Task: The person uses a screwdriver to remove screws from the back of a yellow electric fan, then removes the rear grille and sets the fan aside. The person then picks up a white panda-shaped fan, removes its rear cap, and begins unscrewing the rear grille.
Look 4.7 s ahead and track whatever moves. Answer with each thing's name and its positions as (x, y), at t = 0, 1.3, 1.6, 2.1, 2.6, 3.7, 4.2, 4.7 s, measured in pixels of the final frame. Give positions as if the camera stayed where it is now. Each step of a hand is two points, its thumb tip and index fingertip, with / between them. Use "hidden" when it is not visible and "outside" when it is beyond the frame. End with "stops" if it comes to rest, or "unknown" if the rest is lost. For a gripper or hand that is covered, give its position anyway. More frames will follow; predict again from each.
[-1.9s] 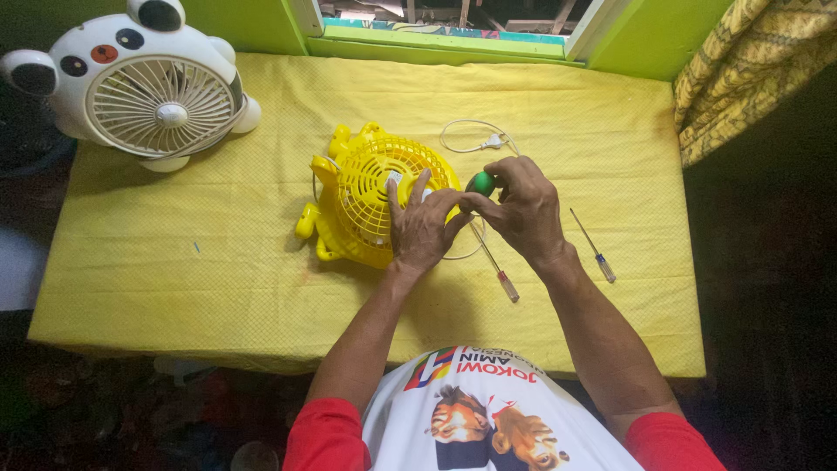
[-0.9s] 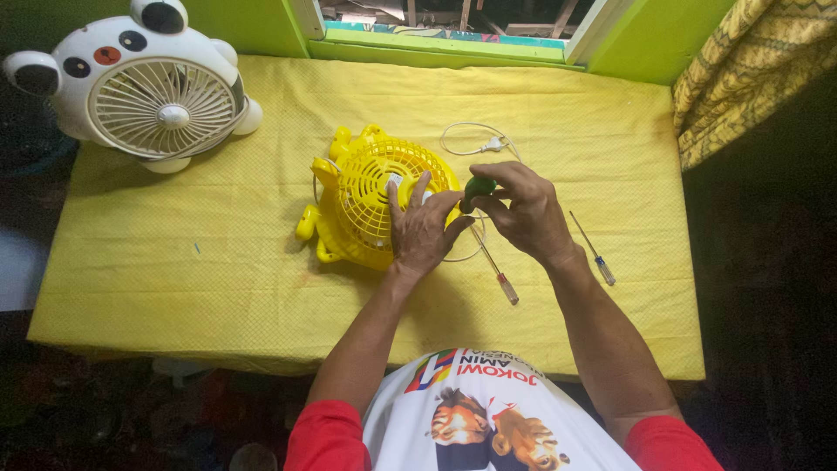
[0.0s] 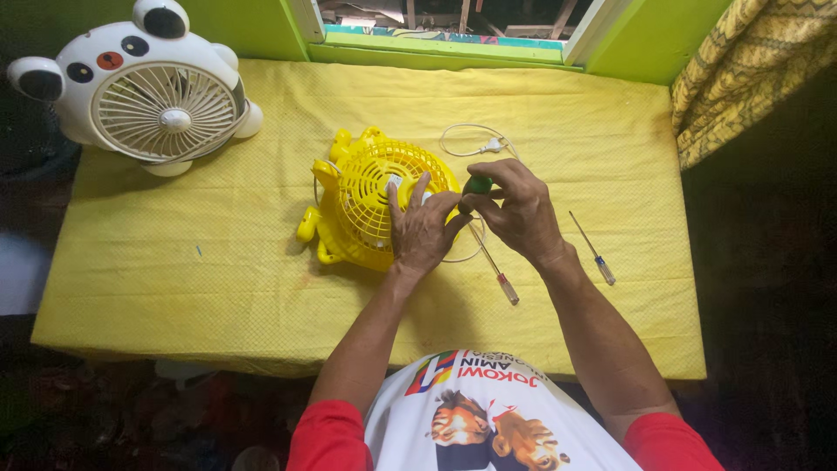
yellow cartoon fan: (381, 199) (381, 199) (381, 199) (381, 199) (378, 188) (366, 176) (343, 166) (319, 150)
green-handled screwdriver: (476, 188) (537, 184) (554, 196) (543, 222) (532, 227) hidden (530, 250) hidden
left hand: (471, 219)/(463, 200) (450, 219)/(463, 192) (463, 235)/(463, 207) (441, 255)/(442, 222) (409, 241)/(413, 230) (386, 245)/(389, 225) (373, 239)/(344, 209) (296, 168)/(240, 147)
right hand: (467, 199)/(472, 170) (534, 181)/(547, 154) (577, 196)/(587, 184) (569, 229)/(576, 223) (546, 243)/(558, 238) (457, 174)/(460, 165) (415, 167)/(419, 149) (401, 162)/(394, 140)

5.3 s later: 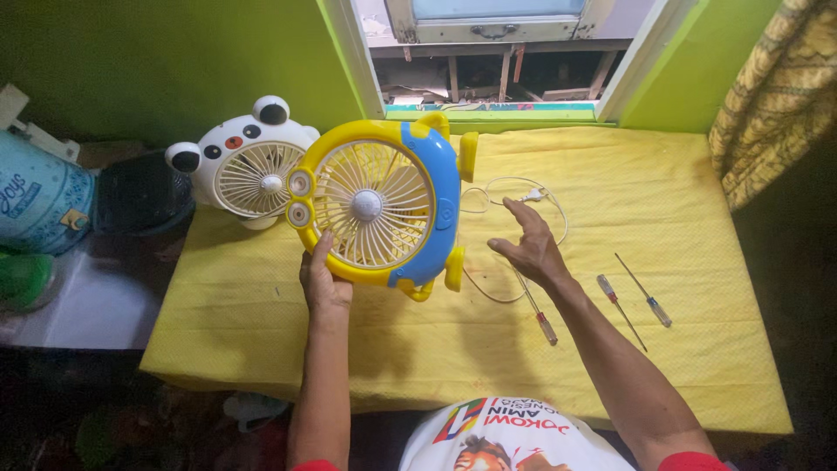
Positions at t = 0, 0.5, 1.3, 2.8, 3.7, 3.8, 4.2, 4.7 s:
yellow cartoon fan: (377, 205) (387, 210) (371, 200) (408, 223) (396, 214) (397, 219) (395, 233) (414, 228)
left hand: (328, 237)/(321, 227) (332, 247)/(339, 233) (331, 237)/(315, 232) (354, 254)/(345, 240) (351, 244)/(332, 235) (353, 248)/(336, 235) (338, 257)/(323, 240) (359, 254)/(354, 233)
right hand: (490, 243)/(506, 198) (481, 236)/(487, 222) (479, 274)/(481, 266) (498, 222)/(489, 224) (499, 266)/(498, 266) (501, 246)/(505, 254) (530, 178)/(535, 171) (518, 212)/(510, 200)

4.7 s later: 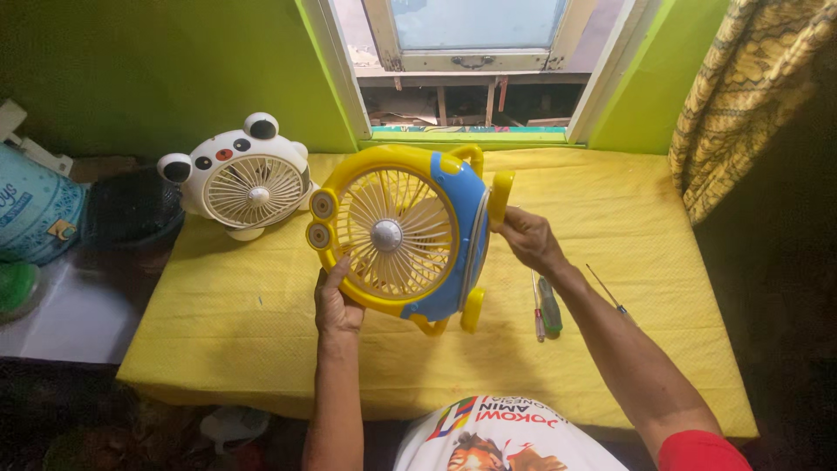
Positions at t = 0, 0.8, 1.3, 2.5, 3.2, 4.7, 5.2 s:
yellow cartoon fan: (399, 235) (374, 199) (383, 215) (406, 248) (382, 170) (382, 140) (380, 143)
left hand: (347, 261)/(342, 243) (336, 241)/(319, 235) (337, 247)/(316, 235) (351, 262)/(329, 236) (338, 183)/(314, 154) (360, 140)/(340, 113) (343, 156)/(311, 144)
right hand: (494, 223)/(487, 212) (458, 297)/(453, 277) (484, 246)/(487, 245) (509, 240)/(487, 250) (471, 152)/(449, 165) (442, 148)/(434, 147) (439, 172)/(443, 188)

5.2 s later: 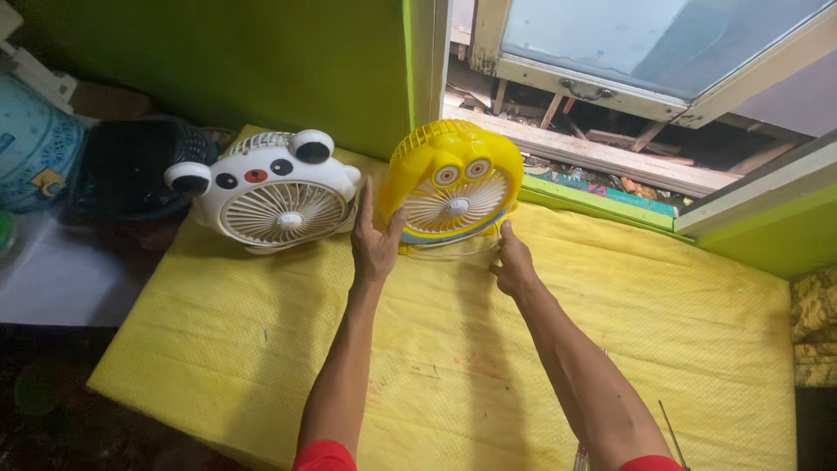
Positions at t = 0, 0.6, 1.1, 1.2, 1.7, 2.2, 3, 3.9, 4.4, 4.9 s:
yellow cartoon fan: (451, 186) (438, 197) stops
white panda fan: (275, 194) (275, 194) (275, 194) (275, 194) (268, 196) (254, 248) (458, 368) (515, 380) (509, 397) (510, 393)
left hand: (405, 210)/(368, 179) (272, 280)/(272, 261) (195, 274)/(194, 260) (186, 264)/(186, 251) (177, 228)/(176, 216) (165, 281)/(162, 264) (374, 379)/(373, 353) (428, 378)/(418, 338) (411, 385)/(426, 361) (423, 390)/(428, 357)
right hand: (506, 223)/(502, 236) (408, 250)/(400, 244) (351, 211)/(356, 203) (352, 204)/(362, 196) (341, 169)/(339, 165) (330, 222)/(318, 215) (564, 404)/(550, 364) (621, 432)/(602, 398) (621, 438)/(587, 431) (620, 439)/(592, 435)

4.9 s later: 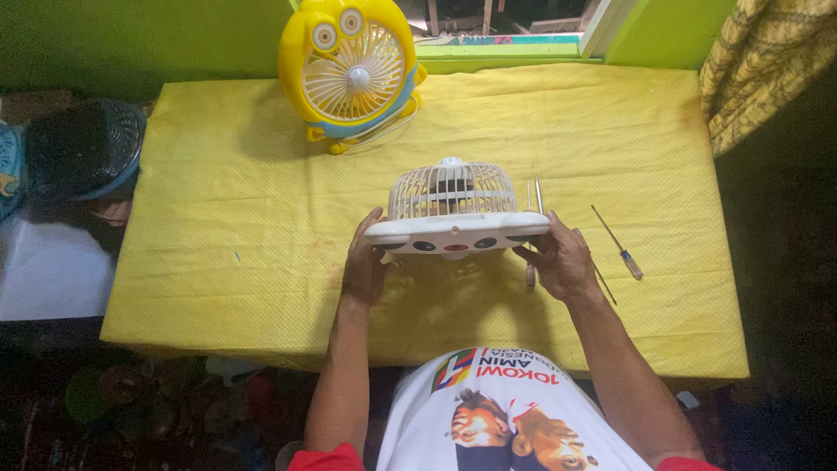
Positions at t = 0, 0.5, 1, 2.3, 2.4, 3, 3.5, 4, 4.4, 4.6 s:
white panda fan: (455, 216) (453, 204) (454, 200) (419, 178) (419, 181) (422, 195) (425, 195) (423, 193) (426, 186) (428, 187)
left hand: (371, 226)/(380, 213) (402, 225)/(381, 201) (399, 216)/(381, 192) (365, 199)/(383, 186) (365, 200)/(386, 186) (372, 202)/(394, 192) (370, 206)/(391, 193) (367, 204)/(389, 190) (365, 203)/(383, 188) (366, 203)/(373, 189)
right hand: (553, 215)/(530, 222) (550, 198)/(529, 194) (558, 179)/(545, 153) (522, 212)/(515, 192) (507, 222)/(503, 193) (474, 242)/(482, 217) (482, 228)/(491, 216) (481, 229)/(484, 209) (498, 212)/(507, 192) (508, 217)/(514, 201)

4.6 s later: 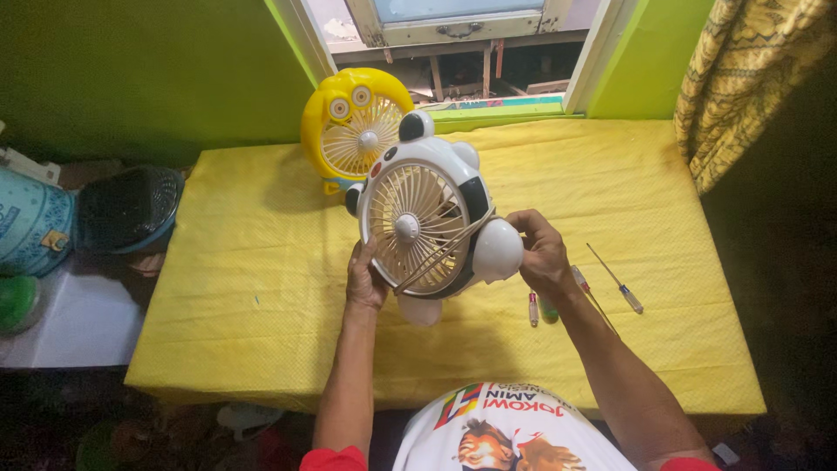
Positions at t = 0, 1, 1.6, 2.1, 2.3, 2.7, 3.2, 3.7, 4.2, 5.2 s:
white panda fan: (425, 222) (426, 230) (426, 221) (430, 228) (433, 229) (417, 184) (402, 189) (421, 181) (403, 175) (410, 176)
left hand: (371, 240)/(377, 228) (374, 242)/(377, 230) (371, 234)/(359, 218) (377, 238)/(366, 220) (384, 234)/(368, 216) (372, 211)/(360, 205) (359, 220)/(336, 209) (378, 211)/(350, 198) (354, 213)/(334, 200) (368, 212)/(342, 202)
right hand: (497, 245)/(503, 231) (507, 249)/(503, 227) (522, 234)/(521, 221) (510, 248)/(507, 237) (508, 245)/(510, 233) (486, 314)/(485, 308) (615, 179)/(614, 177) (480, 235)/(481, 215) (494, 258)/(501, 255) (475, 239)/(476, 236)

